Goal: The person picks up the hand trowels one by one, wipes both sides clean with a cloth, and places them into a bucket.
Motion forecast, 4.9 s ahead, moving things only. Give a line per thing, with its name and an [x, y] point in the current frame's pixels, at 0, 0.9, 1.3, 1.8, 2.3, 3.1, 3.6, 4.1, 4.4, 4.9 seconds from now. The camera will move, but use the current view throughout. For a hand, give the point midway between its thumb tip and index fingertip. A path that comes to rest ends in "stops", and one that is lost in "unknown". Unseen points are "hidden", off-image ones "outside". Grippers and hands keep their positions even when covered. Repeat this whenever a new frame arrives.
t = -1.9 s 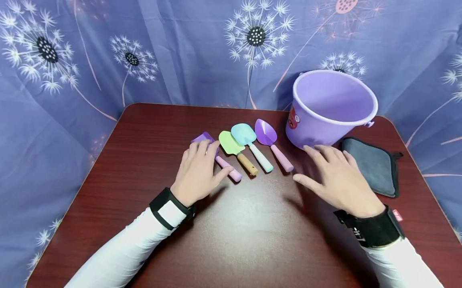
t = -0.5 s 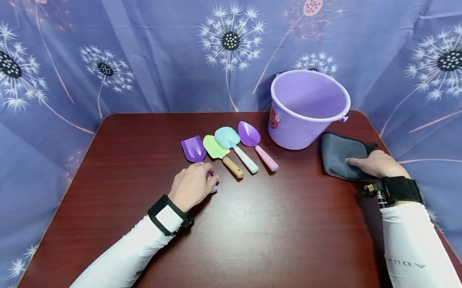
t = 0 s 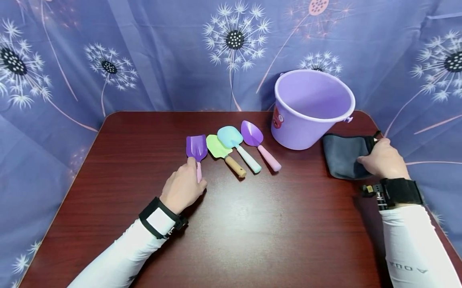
purple square-bladed trowel with pink handle: [198, 158] [192, 159] [191, 159] [189, 156] [183, 152] [196, 144] [213, 143] [215, 149] [217, 147] [220, 143]
gray and pink cloth with black trim: [349, 157] [332, 149] [336, 148] [339, 148] [345, 154] [298, 135] [259, 130] [241, 138] [244, 136] [250, 133]
left hand: [201, 174] [192, 176] [190, 176] [183, 173] [178, 168] [190, 157] [202, 157] [209, 159] stops
right hand: [375, 153] [327, 161] [342, 163] [357, 159] [365, 166] [315, 142] [279, 138] [262, 140] [265, 139] [274, 130]

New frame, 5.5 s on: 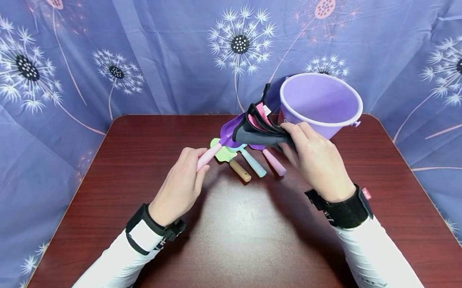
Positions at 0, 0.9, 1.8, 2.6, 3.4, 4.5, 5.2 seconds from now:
purple square-bladed trowel with pink handle: [222, 142] [222, 145] [222, 143] [226, 148] [225, 156] [229, 151] [227, 148]
gray and pink cloth with black trim: [260, 130] [246, 149] [261, 143] [250, 152] [246, 156] [260, 148] [267, 143]
right hand: [285, 135] [271, 146] [286, 137] [275, 144] [266, 150] [282, 139] [289, 136]

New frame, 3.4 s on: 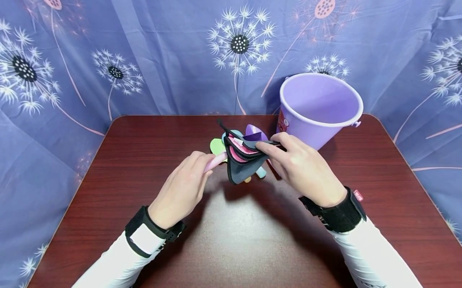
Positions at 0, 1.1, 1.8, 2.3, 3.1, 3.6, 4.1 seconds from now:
gray and pink cloth with black trim: [245, 157] [260, 148] [267, 143] [258, 150] [248, 157] [248, 153] [258, 143]
right hand: [266, 150] [282, 140] [289, 137] [279, 144] [268, 151] [271, 145] [281, 137]

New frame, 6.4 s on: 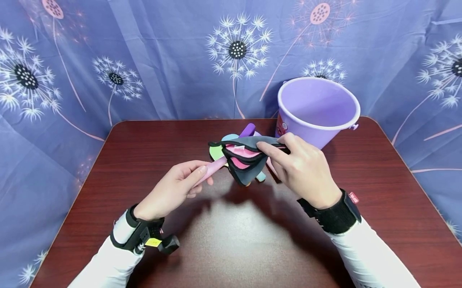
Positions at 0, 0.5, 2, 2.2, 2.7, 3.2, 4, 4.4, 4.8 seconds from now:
purple square-bladed trowel with pink handle: [224, 160] [233, 157] [228, 153] [226, 154] [228, 152] [228, 152] [223, 147] stops
gray and pink cloth with black trim: [247, 158] [259, 147] [245, 156] [245, 158] [253, 155] [261, 146] [261, 144] [250, 154] [245, 161]
right hand: [268, 149] [282, 138] [264, 154] [264, 154] [270, 149] [280, 142] [280, 140] [268, 151] [262, 157]

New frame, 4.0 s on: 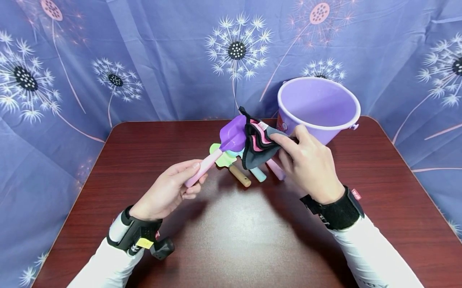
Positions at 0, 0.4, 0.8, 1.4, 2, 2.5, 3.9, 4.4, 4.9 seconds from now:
purple square-bladed trowel with pink handle: [223, 148] [223, 148] [224, 150] [222, 158] [229, 161] [233, 159] [227, 159] [222, 157] [226, 152]
gray and pink cloth with black trim: [261, 144] [250, 155] [245, 162] [243, 165] [250, 160] [259, 150] [245, 162] [241, 163] [248, 160]
left hand: [206, 171] [207, 172] [210, 170] [214, 174] [219, 175] [217, 174] [218, 170] [214, 173] [208, 175]
right hand: [280, 141] [268, 151] [262, 158] [260, 161] [268, 152] [279, 143] [263, 157] [260, 160] [266, 154]

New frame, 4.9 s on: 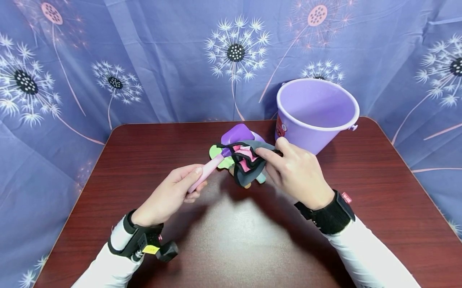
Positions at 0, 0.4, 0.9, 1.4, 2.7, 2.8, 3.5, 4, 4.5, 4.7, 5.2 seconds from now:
purple square-bladed trowel with pink handle: [225, 154] [227, 154] [228, 157] [231, 159] [220, 141] [220, 138] [241, 103] [268, 89] [293, 94] [296, 105] [294, 107]
gray and pink cloth with black trim: [248, 162] [259, 153] [263, 149] [259, 152] [251, 161] [253, 161] [255, 169] [254, 171] stops
left hand: [207, 177] [209, 176] [212, 177] [216, 177] [206, 160] [205, 156] [225, 116] [251, 96] [276, 91] [285, 93] [295, 100]
right hand: [265, 155] [276, 146] [281, 144] [276, 148] [274, 162] [276, 163] [278, 170] stops

